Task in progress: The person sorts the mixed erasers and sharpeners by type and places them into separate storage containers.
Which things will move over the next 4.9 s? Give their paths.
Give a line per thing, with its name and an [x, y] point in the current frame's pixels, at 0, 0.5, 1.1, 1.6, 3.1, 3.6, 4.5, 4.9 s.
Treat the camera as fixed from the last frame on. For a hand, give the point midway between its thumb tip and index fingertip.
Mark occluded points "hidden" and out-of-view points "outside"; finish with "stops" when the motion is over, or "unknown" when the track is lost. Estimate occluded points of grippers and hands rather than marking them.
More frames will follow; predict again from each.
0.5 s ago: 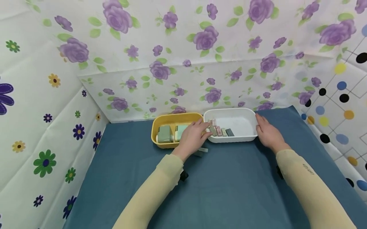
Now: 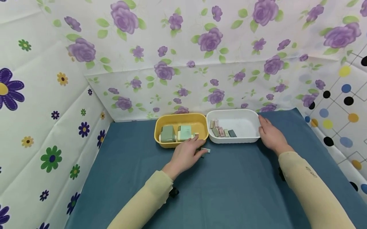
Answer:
dark teal eraser: [202, 154] [202, 154] [202, 154] [202, 154] [206, 161] [208, 160] stops
left hand: [204, 146] [198, 156] [198, 156] [199, 154] [204, 158] [206, 157] [208, 154] [209, 153]

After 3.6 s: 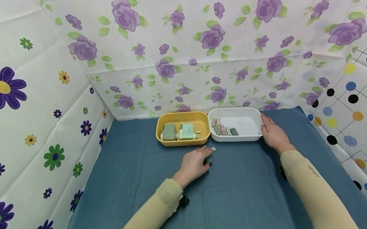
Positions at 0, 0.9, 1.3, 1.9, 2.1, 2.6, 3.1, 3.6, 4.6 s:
dark teal eraser: [209, 159] [211, 157] [210, 157] [211, 155] [211, 155] [211, 153] [217, 137] [221, 126] [224, 124]
left hand: [208, 155] [210, 152] [211, 152] [210, 151] [210, 151] [211, 148] [216, 133] [220, 123] [221, 123]

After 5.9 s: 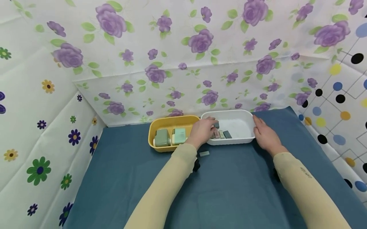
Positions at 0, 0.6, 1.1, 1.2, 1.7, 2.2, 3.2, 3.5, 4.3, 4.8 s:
left hand: [214, 125] [209, 139] [208, 153] [207, 155] [205, 154] [204, 153] [204, 153] [204, 153] [205, 156] [206, 157]

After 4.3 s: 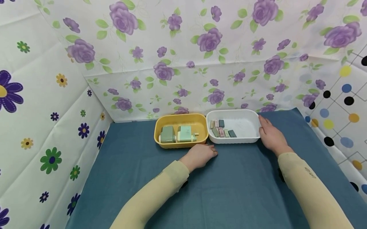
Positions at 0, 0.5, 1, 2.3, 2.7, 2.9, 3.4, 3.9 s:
light green eraser: hidden hidden [213, 156] [212, 139] [215, 135] [216, 132] [223, 129] [225, 129]
left hand: [210, 154] [211, 155] [213, 153] [215, 135] [216, 131] [219, 128] [222, 127] [223, 126]

